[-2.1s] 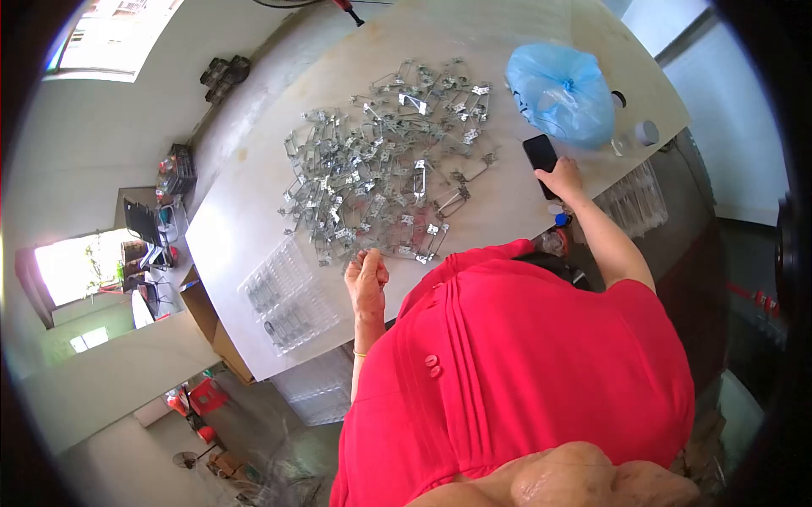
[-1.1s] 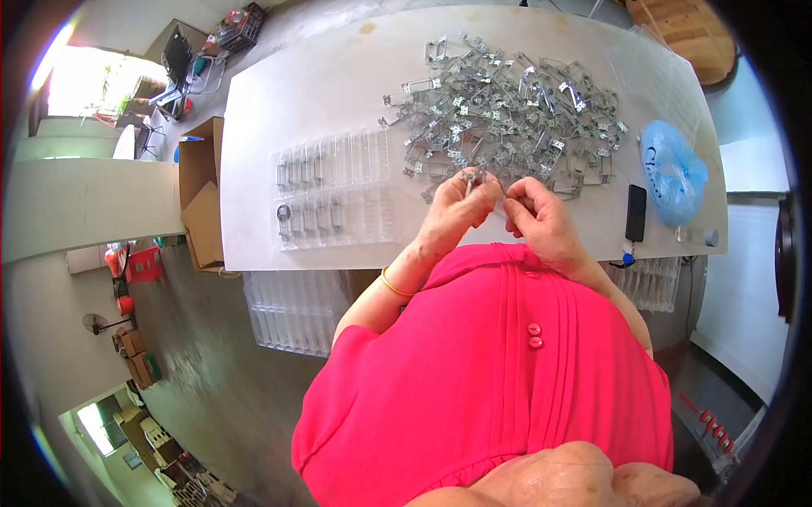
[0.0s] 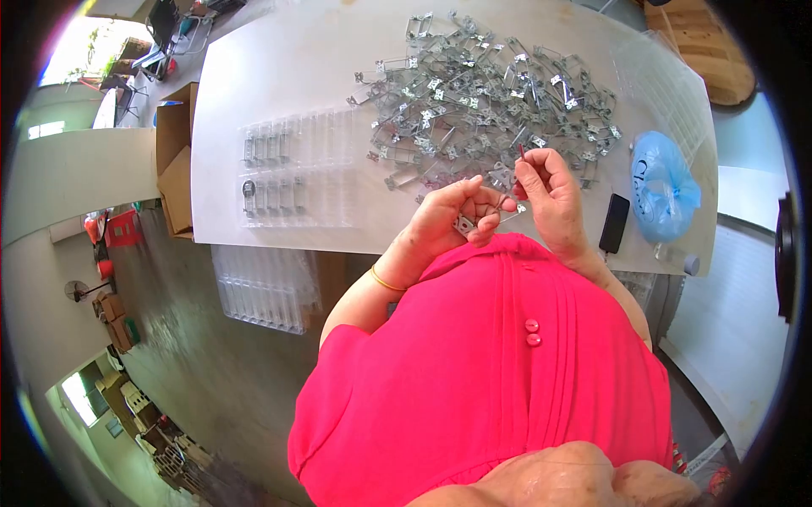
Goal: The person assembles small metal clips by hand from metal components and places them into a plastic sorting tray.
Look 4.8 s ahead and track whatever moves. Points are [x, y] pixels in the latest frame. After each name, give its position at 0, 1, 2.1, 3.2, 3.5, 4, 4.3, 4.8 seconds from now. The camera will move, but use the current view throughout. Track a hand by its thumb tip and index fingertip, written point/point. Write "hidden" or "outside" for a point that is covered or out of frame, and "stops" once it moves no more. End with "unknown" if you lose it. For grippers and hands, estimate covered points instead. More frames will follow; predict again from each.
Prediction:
metal wire clip with end plates: [488, 218] [427, 194] [417, 209] [444, 211] [425, 216] [398, 251] [383, 232] [409, 239]
small thin metal pin: [521, 152] [450, 190] [458, 189] [460, 205] [435, 210] [430, 224] [410, 215] [450, 207]
left hand: [478, 175]/[510, 208] [422, 195]/[443, 205] [401, 202]/[428, 223] [434, 210]/[450, 216] [415, 219]/[432, 224] [387, 249]/[404, 259] [374, 224]/[401, 250] [395, 212]/[435, 218]
right hand: [521, 168]/[522, 165] [461, 199]/[464, 200] [465, 169]/[461, 181] [466, 203]/[467, 205] [446, 209]/[443, 212] [427, 206]/[429, 217] [421, 208]/[424, 214] [454, 209]/[457, 206]

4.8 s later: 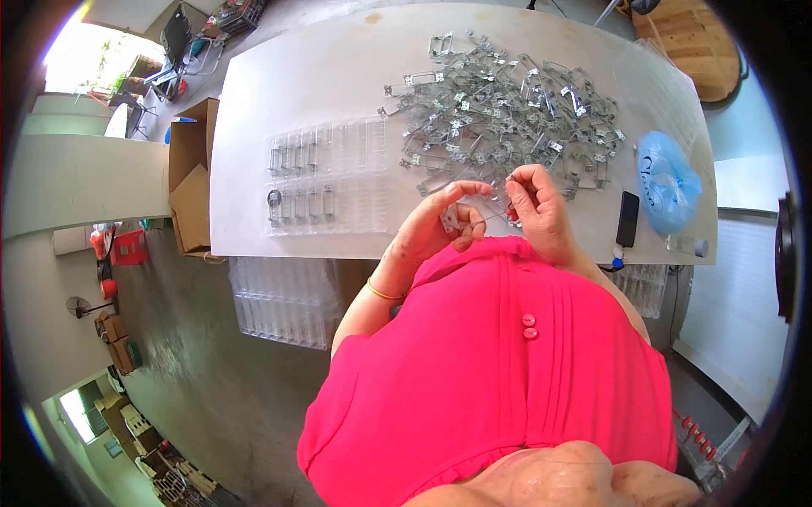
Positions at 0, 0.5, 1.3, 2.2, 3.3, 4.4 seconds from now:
metal wire clip with end plates: [471, 217] [496, 183] [498, 191] [462, 219] [510, 193] [491, 242]
small thin metal pin: [507, 185] [534, 178] [512, 186] hidden [522, 189] [504, 216]
left hand: [460, 188]/[491, 198] [492, 172]/[509, 165] [489, 186]/[502, 210] [464, 226]/[456, 226] [505, 194]/[510, 206] [488, 240]/[484, 252]
right hand: [512, 186]/[513, 184] [542, 182]/[538, 180] [518, 191]/[520, 187] [474, 208]/[474, 210] [530, 195]/[526, 198] [498, 197]/[502, 210]

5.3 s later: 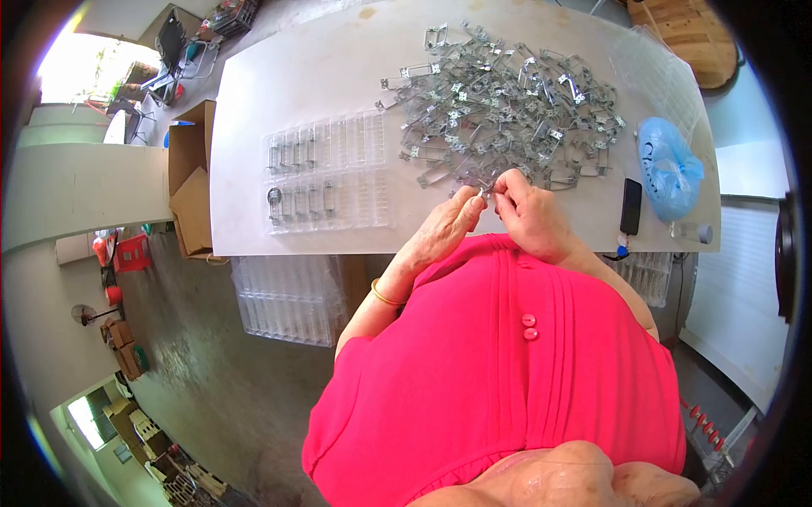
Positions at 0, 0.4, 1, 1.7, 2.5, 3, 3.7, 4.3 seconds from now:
metal wire clip with end plates: [482, 195] [481, 179] [515, 175] [485, 191] [434, 198] [432, 205] [483, 188] [517, 199]
small thin metal pin: [491, 193] [516, 174] [539, 150] [515, 167] [493, 181] [477, 191] [499, 182] [516, 175]
left hand: [480, 198]/[485, 208] [465, 169]/[490, 160] [482, 167]/[499, 147] [459, 179]/[469, 176] [415, 186]/[437, 172] [418, 184]/[449, 174] [466, 172]/[492, 161] [499, 194]/[497, 175]
right hand: [501, 198]/[505, 191] [524, 183]/[524, 186] [540, 163]/[544, 164] [517, 169]/[518, 174] [467, 243]/[464, 240] [479, 203]/[485, 197] [502, 213]/[506, 203] [527, 171]/[531, 171]

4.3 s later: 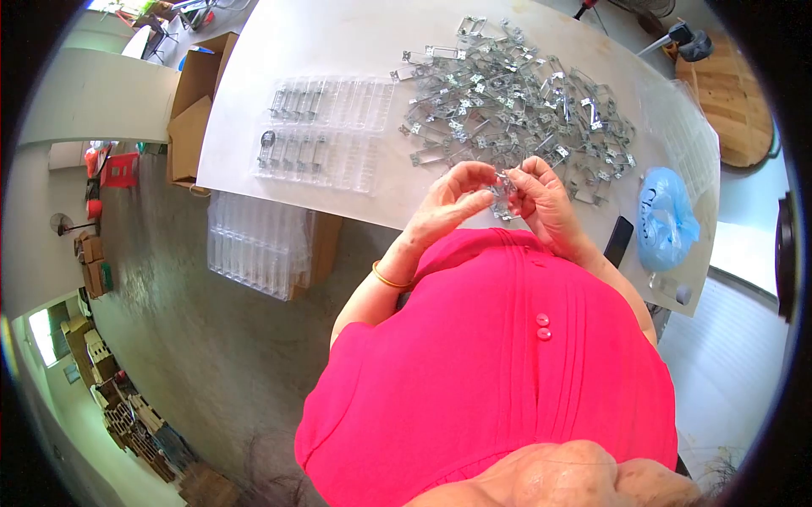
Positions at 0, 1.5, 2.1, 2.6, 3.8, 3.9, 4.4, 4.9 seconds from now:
metal wire clip with end plates: [501, 196] [445, 175] [476, 179] [492, 186] [442, 218] [429, 197] [439, 192] [460, 187]
small thin metal pin: [507, 172] [455, 169] [523, 161] [518, 169] [472, 188] [471, 186] [468, 172] [490, 170]
left hand: [484, 185]/[487, 168] [446, 191]/[438, 189] [474, 162]/[474, 174] [495, 175]/[494, 188] [440, 219]/[437, 223] [437, 199]/[437, 208] [444, 168]/[442, 183] [464, 168]/[469, 181]
right hand: [519, 172]/[523, 173] [464, 171]/[461, 173] [527, 163]/[524, 172] [527, 175]/[524, 179] [473, 170]/[479, 185] [485, 157]/[487, 171] [481, 172]/[485, 167] [505, 185]/[510, 181]

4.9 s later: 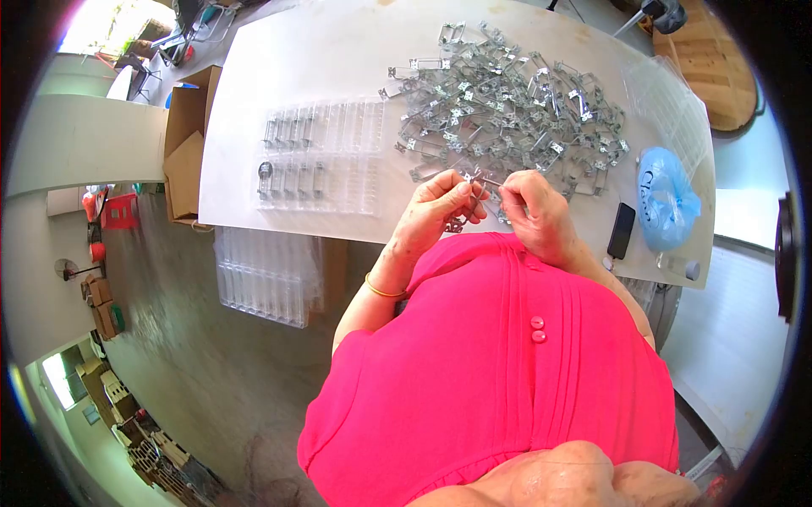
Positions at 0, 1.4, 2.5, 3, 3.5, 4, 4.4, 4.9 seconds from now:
metal wire clip with end plates: [466, 203] [430, 181] [451, 202] [422, 180] [312, 146] [321, 129] stops
small thin metal pin: [492, 183] [441, 179] [454, 180] [462, 158] [457, 172] [453, 173] [446, 177] [450, 187]
left hand: [467, 184]/[473, 196] [427, 181]/[436, 194] [449, 208]/[446, 204] [421, 185]/[415, 189] [312, 156]/[308, 159] [317, 138]/[316, 138] [320, 135]/[318, 135] [328, 134]/[320, 134]
right hand: [508, 196]/[513, 191] [449, 190]/[451, 180] [463, 181]/[463, 176] [470, 175]/[473, 168] [464, 178]/[466, 175] [458, 180]/[462, 178] [451, 184]/[456, 182] [454, 194]/[460, 194]

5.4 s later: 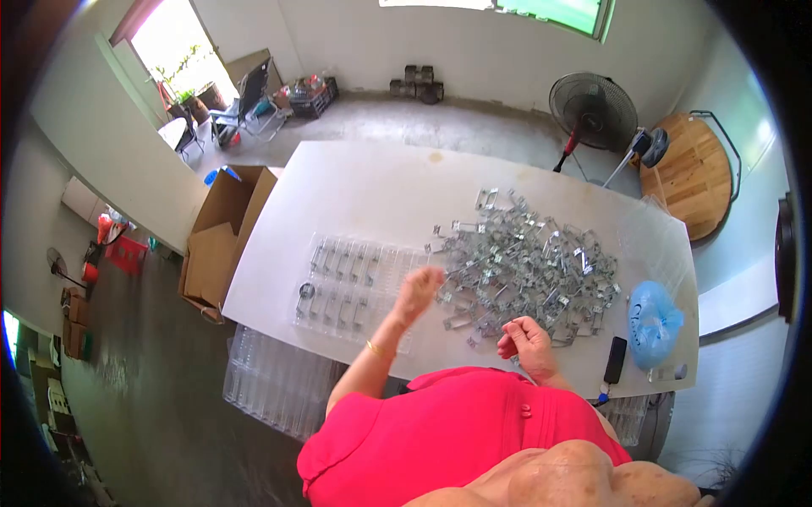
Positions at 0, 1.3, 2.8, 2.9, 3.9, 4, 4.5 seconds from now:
small thin metal pin: [513, 324] hidden [542, 326] [547, 329] [563, 358] [565, 362] [536, 374]
left hand: [442, 274]/[446, 278] [531, 346]/[527, 349] [456, 353]/[452, 357] [443, 376]/[435, 379] [457, 467]/[457, 462] [458, 463]/[458, 458] [475, 414]/[469, 421]
right hand: [513, 324]/[509, 330] [661, 497]/[660, 493] [544, 335]/[537, 338] [548, 338]/[540, 340] [567, 368]/[561, 371] [569, 367]/[565, 369] [539, 378]/[539, 383]

